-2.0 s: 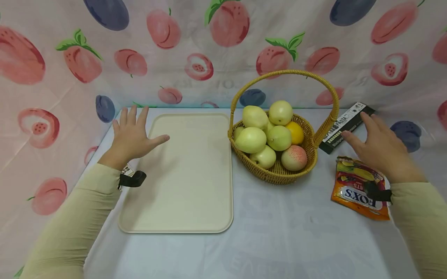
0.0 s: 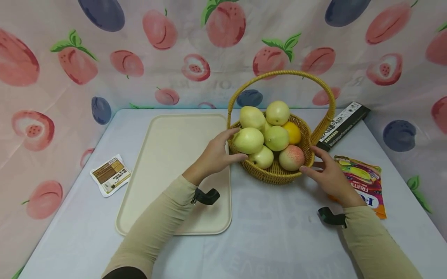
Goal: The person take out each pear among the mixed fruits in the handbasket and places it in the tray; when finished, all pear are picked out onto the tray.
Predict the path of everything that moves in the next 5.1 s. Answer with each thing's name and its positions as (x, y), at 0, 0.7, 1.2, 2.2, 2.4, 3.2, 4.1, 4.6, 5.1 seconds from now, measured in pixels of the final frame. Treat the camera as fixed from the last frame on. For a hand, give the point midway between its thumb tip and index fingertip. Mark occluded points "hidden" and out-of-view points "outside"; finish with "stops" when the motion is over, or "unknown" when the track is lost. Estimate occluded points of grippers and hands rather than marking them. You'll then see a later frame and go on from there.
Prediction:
pale yellow-green pear: (249, 140) (249, 140) (250, 142) (239, 143) (229, 140) (182, 134) (163, 124) (157, 122) (156, 122)
left hand: (245, 142) (250, 140) (251, 140) (239, 141) (230, 139) (183, 133) (164, 121) (159, 118) (157, 117)

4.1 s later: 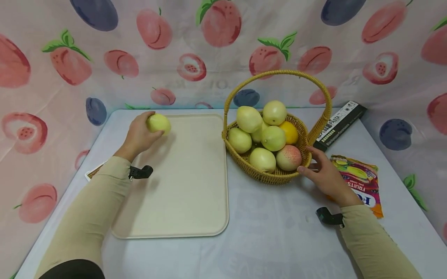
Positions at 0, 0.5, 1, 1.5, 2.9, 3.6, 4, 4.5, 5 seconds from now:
pale yellow-green pear: (159, 125) (153, 122) (152, 123) (151, 121) (152, 117) stops
left hand: (160, 122) (154, 118) (153, 118) (149, 116) (151, 112) (166, 120) (181, 131) (219, 146) (250, 149)

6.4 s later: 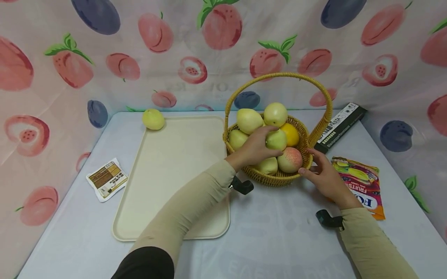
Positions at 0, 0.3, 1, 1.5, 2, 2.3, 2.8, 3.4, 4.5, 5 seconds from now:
pale yellow-green pear: (275, 140) (276, 140) (277, 140) (278, 142) (274, 144) (262, 144) (233, 145) (209, 143) (188, 126) (187, 126)
left hand: (280, 139) (282, 138) (283, 138) (285, 139) (280, 141) (267, 142) (238, 142) (213, 140) (193, 121) (191, 120)

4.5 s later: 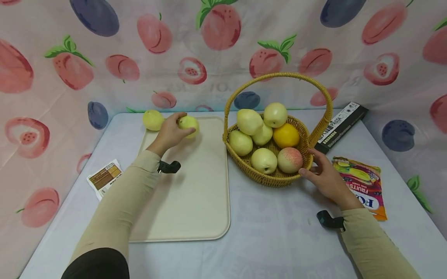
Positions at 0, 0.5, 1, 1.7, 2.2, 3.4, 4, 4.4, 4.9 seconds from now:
pale yellow-green pear: (188, 127) (186, 127) (187, 122) (191, 119) stops
left hand: (192, 122) (191, 120) (191, 116) (192, 114) (190, 114) (192, 117) (210, 125) (231, 137) (252, 137)

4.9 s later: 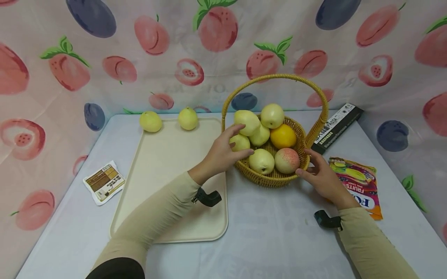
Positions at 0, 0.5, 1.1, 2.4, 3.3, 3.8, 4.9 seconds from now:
pale yellow-green pear: (247, 122) (248, 123) (248, 123) (252, 127) (253, 130) (250, 132) (227, 145)
left hand: (250, 137) (253, 124) (252, 118) (253, 121) (255, 126) (253, 129) (232, 144)

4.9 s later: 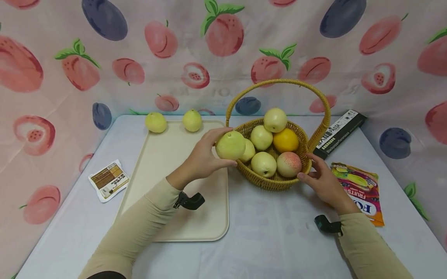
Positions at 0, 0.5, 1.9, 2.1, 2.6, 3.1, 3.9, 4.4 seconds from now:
pale yellow-green pear: (230, 146) (202, 137) (154, 131) (150, 134) (147, 138) (149, 139) stops
left hand: (236, 145) (207, 137) (155, 128) (151, 130) (148, 134) (150, 134) stops

